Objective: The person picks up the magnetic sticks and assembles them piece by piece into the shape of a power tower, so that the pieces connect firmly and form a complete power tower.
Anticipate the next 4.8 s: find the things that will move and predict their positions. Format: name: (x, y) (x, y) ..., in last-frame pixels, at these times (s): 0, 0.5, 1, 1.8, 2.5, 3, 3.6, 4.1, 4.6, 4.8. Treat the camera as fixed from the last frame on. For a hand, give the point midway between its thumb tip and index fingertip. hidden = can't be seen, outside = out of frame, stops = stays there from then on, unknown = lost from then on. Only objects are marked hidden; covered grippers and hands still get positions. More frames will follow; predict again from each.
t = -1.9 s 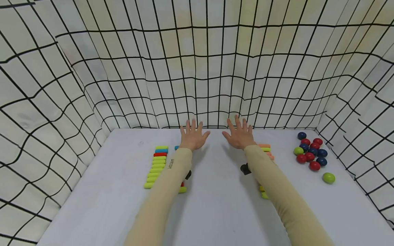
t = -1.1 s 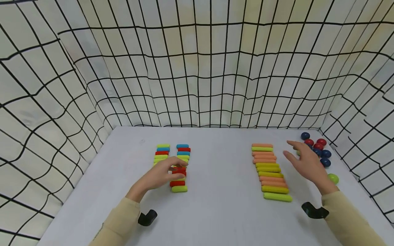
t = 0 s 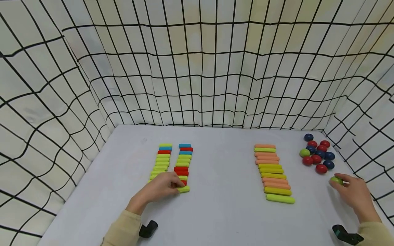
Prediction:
lime green magnetic ball: (336, 180) (335, 178) (278, 156) (231, 160) (220, 163) (222, 165) (211, 159) (218, 158) (218, 162) (219, 162)
short lime green magnetic stick: (183, 189) (186, 186) (212, 159) (223, 166) (216, 172) (217, 175) (221, 167) (231, 162) stops
red magnetic ball: (321, 169) (321, 169) (321, 169) (321, 169) (321, 168) (321, 167) (299, 156) (243, 165) (241, 165) (240, 162)
left hand: (174, 189) (178, 187) (204, 161) (217, 165) (210, 165) (215, 163) (208, 158) (213, 156) (213, 160) (208, 162)
right hand: (325, 177) (325, 174) (268, 154) (224, 158) unknown

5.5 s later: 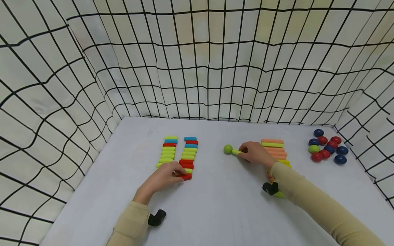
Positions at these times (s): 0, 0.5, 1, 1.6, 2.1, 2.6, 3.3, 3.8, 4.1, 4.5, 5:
lime green magnetic ball: (228, 149) (227, 149) (219, 153) (221, 155) (220, 160) (218, 164) stops
short lime green magnetic stick: (236, 152) (235, 153) (228, 157) (228, 153) (227, 154) (224, 154) (225, 155) (227, 156) (228, 157) (227, 154) (229, 158)
short red magnetic stick: (187, 177) (193, 181) (215, 160) (223, 166) (224, 171) (227, 170) (228, 173) (230, 174) (229, 174) (230, 168) (228, 174)
red magnetic ball: (316, 157) (316, 157) (316, 157) (316, 157) (316, 157) (308, 153) (298, 147) (240, 180) (240, 177) (241, 171) (235, 184)
left hand: (178, 177) (186, 181) (206, 162) (212, 162) (217, 169) (219, 170) (217, 170) (219, 169) (219, 171) (220, 168) (218, 170)
right hand: (231, 154) (230, 155) (223, 159) (222, 152) (243, 139) (305, 150) (287, 148) (232, 179) (231, 177) (233, 171) (227, 166)

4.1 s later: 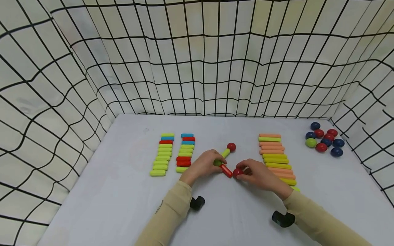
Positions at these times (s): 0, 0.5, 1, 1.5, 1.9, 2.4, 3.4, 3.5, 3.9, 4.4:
lime green magnetic ball: (217, 163) (217, 159) (216, 162) (220, 159) (235, 148) hidden hidden hidden (234, 155) (226, 148)
short lime green magnetic stick: (225, 153) (224, 151) (227, 154) (227, 156) (238, 158) (237, 165) (231, 166) (232, 164) (236, 164) (235, 156)
red magnetic ball: (231, 147) (229, 144) (235, 148) (238, 160) (241, 169) (237, 177) (223, 175) (224, 171) (238, 177) (244, 163)
short red magnetic stick: (227, 171) (227, 164) (225, 171) (224, 169) (224, 149) (226, 153) (228, 150) (229, 148) (223, 154) (219, 155)
red magnetic ball: (238, 174) (239, 167) (233, 181) (228, 182) (213, 150) (215, 151) (221, 144) (223, 142) (212, 155) hidden
short lime green magnetic stick: (182, 169) (182, 169) (182, 169) (184, 170) (185, 170) (189, 175) (214, 152) (215, 150) (213, 165) (220, 170)
left hand: (217, 167) (217, 164) (216, 167) (206, 163) (180, 166) (182, 175) (199, 159) (196, 158) (207, 157) (208, 164)
right hand: (229, 173) (230, 168) (225, 163) (220, 157) (228, 149) (222, 156) (225, 157) (225, 155) (221, 146) (272, 131)

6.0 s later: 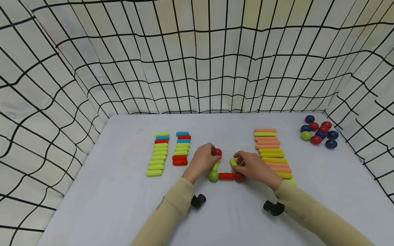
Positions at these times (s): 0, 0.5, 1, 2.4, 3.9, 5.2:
lime green magnetic ball: (214, 176) (220, 181) (220, 181) (215, 169) (210, 155) (214, 158)
short lime green magnetic stick: (215, 165) (218, 169) (217, 168) (219, 160) (218, 146) (217, 143)
red magnetic ball: (217, 152) (222, 153) (222, 153) (223, 150) (223, 139) (219, 138)
short red magnetic stick: (227, 176) (231, 175) (231, 175) (227, 169) (223, 157) (226, 154)
red magnetic ball: (240, 177) hidden hidden (238, 166) (233, 157) (236, 150)
short lime green magnetic stick: (234, 163) (230, 159) (230, 159) (230, 158) (228, 148) (227, 145)
short red magnetic stick: (180, 163) (180, 163) (180, 163) (180, 163) (197, 155) (216, 149)
left hand: (210, 154) (213, 151) (210, 155) (208, 170) (190, 157) (177, 156)
right hand: (225, 163) (223, 158) (222, 157) (225, 163) (226, 155) (225, 150)

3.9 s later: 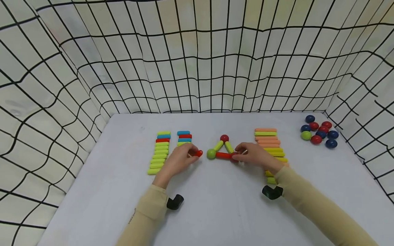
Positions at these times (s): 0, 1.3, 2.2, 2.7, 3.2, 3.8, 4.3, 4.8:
lime green magnetic ball: (211, 154) (215, 157) (221, 171) (221, 171) (229, 164) (231, 147) stops
short lime green magnetic stick: (219, 146) (218, 143) (215, 160) (215, 160) (219, 158) (226, 155) stops
red magnetic ball: (224, 139) (220, 137) (210, 151) (212, 150) (208, 154) (220, 165) stops
short red magnetic stick: (223, 156) (226, 154) (229, 160) (229, 160) (228, 149) (219, 146) stops
red magnetic ball: (234, 156) (236, 149) (232, 151) (233, 151) (228, 142) (208, 146) stops
short lime green magnetic stick: (229, 147) (228, 144) (221, 151) (221, 151) (219, 148) (213, 155) stops
short red magnetic stick: (198, 154) (217, 148) (222, 162) (223, 162) (229, 155) (230, 140) stops
short red magnetic stick: hidden (184, 160) (209, 143) (212, 143) (210, 145) (220, 157) stops
short lime green magnetic stick: (180, 152) (180, 152) (180, 152) (180, 152) (180, 152) (185, 152) (188, 151) (209, 139)
left hand: (191, 156) (179, 154) (201, 143) (205, 146) (204, 150) (178, 150) (184, 150) (203, 138)
right hand: (227, 154) (226, 149) (223, 151) (227, 160) (225, 165) (228, 151) stops

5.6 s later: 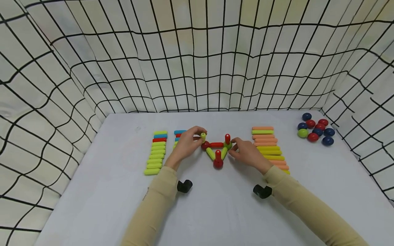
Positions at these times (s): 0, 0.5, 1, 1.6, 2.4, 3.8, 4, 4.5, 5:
lime green magnetic ball: (228, 146) (226, 143) (224, 140) (224, 139) (220, 135) stops
short lime green magnetic stick: (224, 153) (224, 151) (227, 149) (228, 148) (225, 143) stops
red magnetic ball: (218, 163) (220, 162) (230, 160) (233, 160) (232, 151) stops
red magnetic ball: (205, 146) (204, 147) (209, 153) stops
short lime green magnetic stick: (211, 154) (211, 153) (219, 156) (221, 156) (221, 151) stops
short red magnetic stick: (228, 139) (226, 136) (225, 134) (225, 132) (219, 127) stops
short red magnetic stick: (218, 156) (220, 154) (231, 153) (234, 152) (233, 144) stops
short lime green magnetic stick: (203, 137) (202, 139) (206, 146) stops
red magnetic ball: (313, 137) (313, 137) (313, 137) (313, 137) (313, 137) (293, 127) (257, 132) (234, 139) (234, 138)
left hand: (197, 136) (200, 142) (202, 152) (204, 154) (204, 149) (204, 153) stops
right hand: (223, 148) (221, 146) (216, 137) (217, 136) (247, 129) (283, 125) (251, 132) (227, 138) (242, 128)

